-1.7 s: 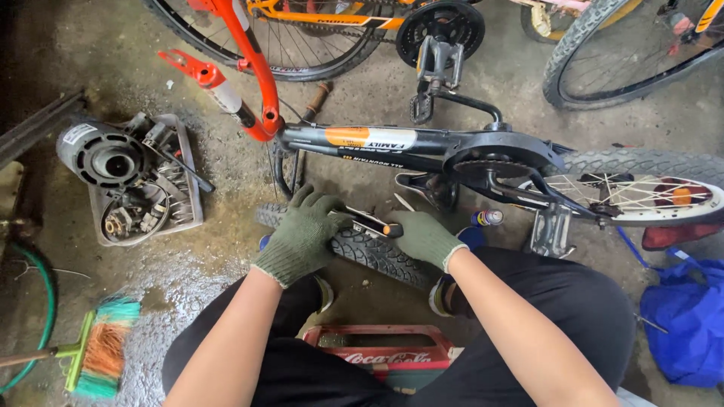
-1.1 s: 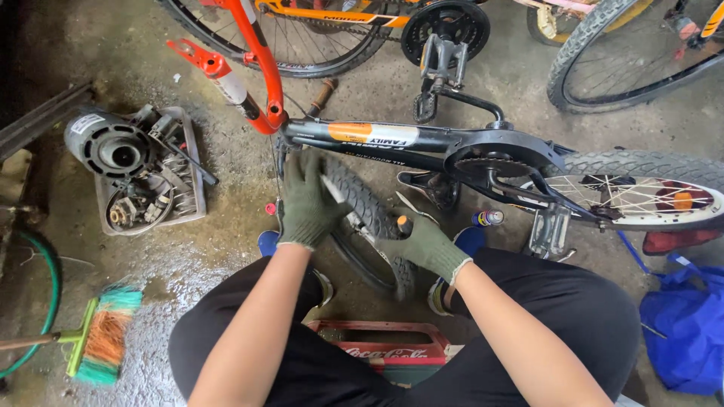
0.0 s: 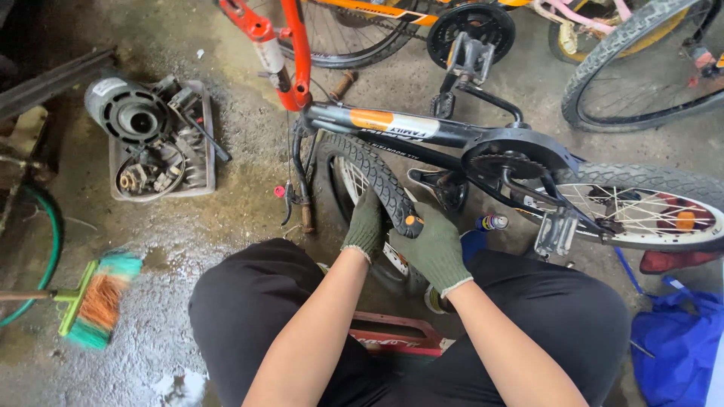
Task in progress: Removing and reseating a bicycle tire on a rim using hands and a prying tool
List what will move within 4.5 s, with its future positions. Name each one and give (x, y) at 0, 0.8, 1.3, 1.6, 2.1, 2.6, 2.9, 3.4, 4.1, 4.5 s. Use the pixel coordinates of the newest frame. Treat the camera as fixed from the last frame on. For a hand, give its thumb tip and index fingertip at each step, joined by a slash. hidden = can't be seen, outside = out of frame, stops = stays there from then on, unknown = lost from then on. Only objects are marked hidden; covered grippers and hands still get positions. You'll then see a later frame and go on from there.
black bicycle tire: (376, 209) (395, 206) (399, 205) (397, 205) (397, 211) (397, 212) (368, 206) (292, 235) (191, 265) (178, 265)
white spoked wheel rim: (371, 213) (389, 208) (399, 207) (397, 207) (396, 215) (391, 216) (375, 214) (298, 245) (226, 256) (183, 263)
orange and black screwdriver: (412, 224) (449, 209) (461, 207) (459, 211) (450, 213) (435, 211) (427, 194) (330, 226) (211, 251) (203, 220)
left hand: (373, 181)/(388, 186) (407, 188)/(411, 196) (391, 186)/(393, 190) (365, 184)/(357, 181) (376, 166)/(399, 174) (379, 174)/(396, 174) (348, 153)/(377, 158) (231, 192)/(276, 185) (136, 260)/(162, 250) (131, 270)/(158, 263)
right hand: (390, 237)/(406, 212) (424, 223)/(441, 191) (424, 219)/(448, 195) (423, 223)/(442, 198) (409, 228)/(425, 198) (402, 231)/(413, 198) (380, 226)/(397, 183) (296, 273)/(305, 221) (171, 300)/(186, 244) (176, 279)/(178, 224)

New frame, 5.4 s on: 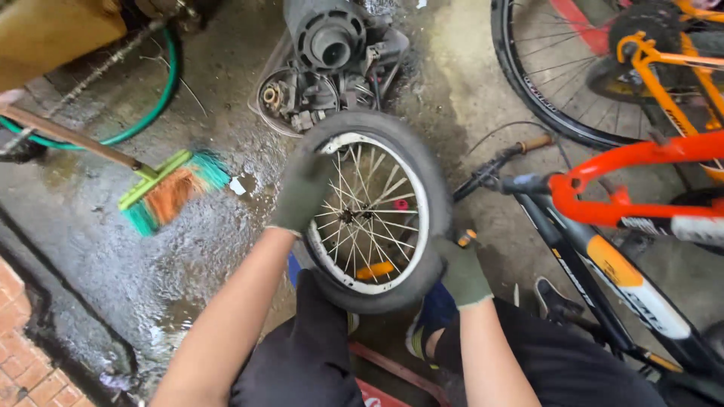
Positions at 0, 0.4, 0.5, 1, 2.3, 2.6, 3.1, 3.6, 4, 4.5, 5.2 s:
black bicycle tire: (368, 211) (369, 201) (366, 197) (356, 194) (361, 189) (345, 187) (308, 198) (312, 203) (313, 201) (316, 205) (320, 202)
white spoked wheel rim: (364, 213) (360, 196) (358, 192) (351, 188) (358, 182) (343, 184) (314, 184) (318, 187) stops
orange and black screwdriver: (465, 237) (465, 222) (461, 213) (456, 209) (461, 196) (450, 172) (402, 171) (402, 175) (447, 186) (418, 153) (400, 174)
small red cap: (400, 205) (400, 205) (400, 205) (400, 205) (400, 205) (400, 205) hidden hidden hidden (416, 156) (417, 151)
left hand: (333, 160)/(330, 156) (297, 130)/(291, 142) (298, 127)/(296, 142) (282, 121)/(291, 130) (314, 147)/(305, 146) (284, 159)/(282, 161) (254, 156)/(247, 151) (259, 161)/(246, 157) (269, 165)/(247, 157) (268, 156)/(247, 137) (271, 152)/(260, 136)
right hand: (426, 228)/(438, 223) (441, 217)/(450, 217) (438, 207)/(448, 208) (434, 197)/(449, 199) (442, 179)/(453, 187) (431, 183)/(432, 180) (398, 174)/(404, 180) (411, 180)/(410, 179) (406, 177)/(410, 179) (408, 153)/(427, 151) (366, 181)/(388, 185)

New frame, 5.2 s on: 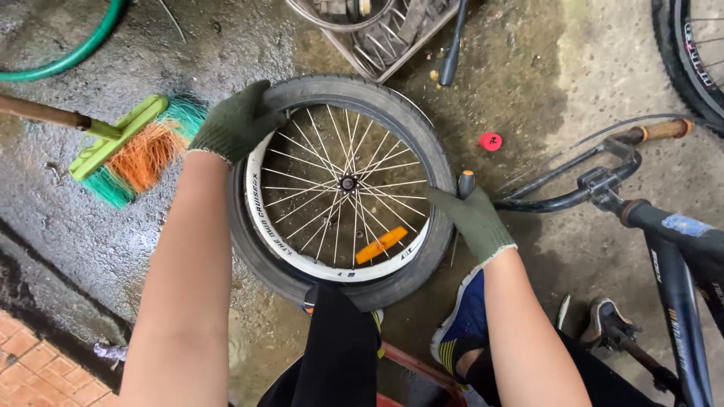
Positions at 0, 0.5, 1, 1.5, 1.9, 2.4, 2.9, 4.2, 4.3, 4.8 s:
black bicycle tire: (343, 192) (339, 190) (342, 195) (348, 191) (334, 191) (334, 191) (341, 189) (348, 181) (348, 178) (362, 140)
white spoked wheel rim: (345, 185) (337, 185) (341, 197) (337, 199) (323, 198) (324, 196) (322, 194) (331, 187) (331, 181) (331, 181)
orange and black screwdriver: (466, 187) (465, 186) (468, 194) (472, 177) (393, 201) (349, 198) (355, 199) (479, 186) (486, 189) (517, 111)
left hand: (283, 118)/(265, 85) (324, 181)/(316, 145) (341, 203)/(344, 188) (342, 207)/(341, 199) (329, 204)/(326, 198) (297, 194)/(297, 171) (269, 111)/(264, 98) (282, 118)/(263, 93) (275, 119)/(259, 93) (257, 96)/(247, 81)
right hand: (418, 191)/(441, 192) (427, 189)/(442, 211) (431, 189)/(453, 201) (439, 171)/(471, 168) (397, 203)/(401, 186) (338, 204)/(357, 199) (343, 210)/(360, 211) (454, 194)/(471, 186) (456, 199)/(478, 184) (483, 131)/(500, 113)

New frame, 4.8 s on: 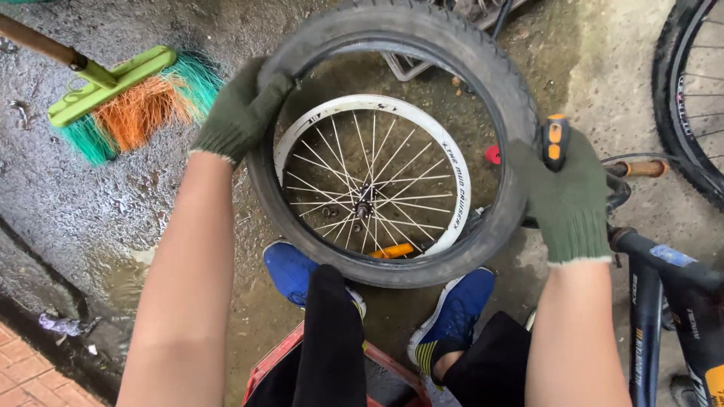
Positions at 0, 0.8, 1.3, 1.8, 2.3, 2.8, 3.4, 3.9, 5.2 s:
black bicycle tire: (391, 145) (399, 159) (364, 162) (378, 168) (380, 170) (381, 171) (379, 175) (380, 175) (383, 188)
white spoked wheel rim: (370, 187) (370, 187) (370, 187) (366, 175) (366, 177) (366, 179) (366, 183) (367, 180) (381, 197)
orange and black screwdriver: (554, 142) (547, 180) (542, 169) (359, 108) (380, 99) (377, 120) (377, 118) (382, 110) (488, 266)
left hand: (293, 82)/(278, 63) (309, 66)/(312, 54) (288, 117)/(272, 73) (315, 124)/(302, 55) (315, 128)/(311, 60) (323, 114)/(323, 56) (311, 131)/(326, 65) (321, 132)/(323, 62) (323, 154)/(300, 126)
right hand: (519, 156)/(534, 141) (514, 178)/(531, 181) (500, 168)/(516, 154) (323, 113)/(340, 102) (353, 101)/(365, 103) (367, 128)/(375, 103) (366, 114)/(382, 116) (381, 115)/(383, 99) (450, 287)/(456, 257)

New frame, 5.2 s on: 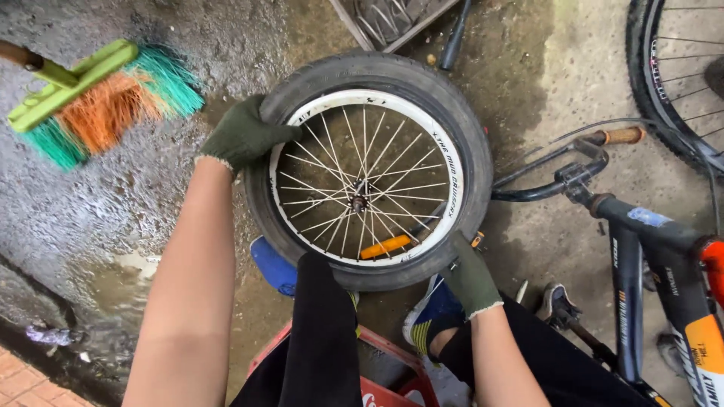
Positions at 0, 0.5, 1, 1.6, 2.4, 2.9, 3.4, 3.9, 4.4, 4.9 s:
black bicycle tire: (368, 171) (376, 177) (328, 121) (320, 110) (324, 104) (320, 104) (312, 96) (312, 96) (304, 98) (311, 110)
white spoked wheel rim: (366, 179) (370, 181) (326, 129) (319, 122) (312, 117) (308, 117) (299, 107) (301, 106) (299, 107) (312, 121)
orange and black screwdriver: (476, 241) (511, 261) (467, 193) (441, 168) (346, 48) (330, 48) (384, 7) (408, 53) (412, 50) (431, 60)
left hand: (304, 139)/(278, 111) (289, 122)/(268, 99) (238, 87)/(206, 55) (251, 67)/(219, 3) (269, 13)/outside outside (266, 14)/outside outside (247, 18)/outside (211, 133)/(183, 94)
right hand: (441, 265)/(445, 234) (485, 251)/(494, 235) (441, 188)/(444, 183) (425, 170)/(442, 153) (346, 58)/(344, 26) (320, 42)/(330, 27) (366, 15)/outside (387, 56)/(399, 29) (385, 32)/(387, 16) (409, 73)/(427, 29)

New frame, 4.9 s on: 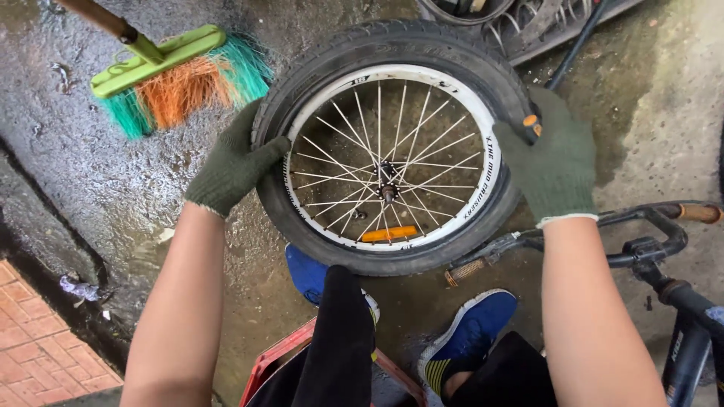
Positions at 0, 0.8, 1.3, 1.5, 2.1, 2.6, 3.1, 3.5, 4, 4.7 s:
orange and black screwdriver: (532, 127) (497, 83) (509, 81) (515, 80) (499, 63) (486, 44) (503, 61) (507, 65) (530, 58) (537, 52)
left hand: (287, 149)/(267, 102) (286, 146)/(269, 95) (291, 134)/(269, 86) (295, 127)/(274, 81) (308, 117)/(282, 83) (307, 111)/(302, 69) (423, 86)/(431, 55) (425, 56)/(428, 53) (429, 127)/(443, 87) (399, 112)/(412, 61)
right hand: (503, 133)/(536, 94) (482, 97)/(497, 53) (498, 89)/(511, 47) (505, 84)/(514, 48) (491, 81)/(493, 33) (464, 64)/(477, 29) (487, 70)/(500, 49) (483, 82)/(505, 43) (490, 78)/(508, 44) (498, 82)/(507, 40)

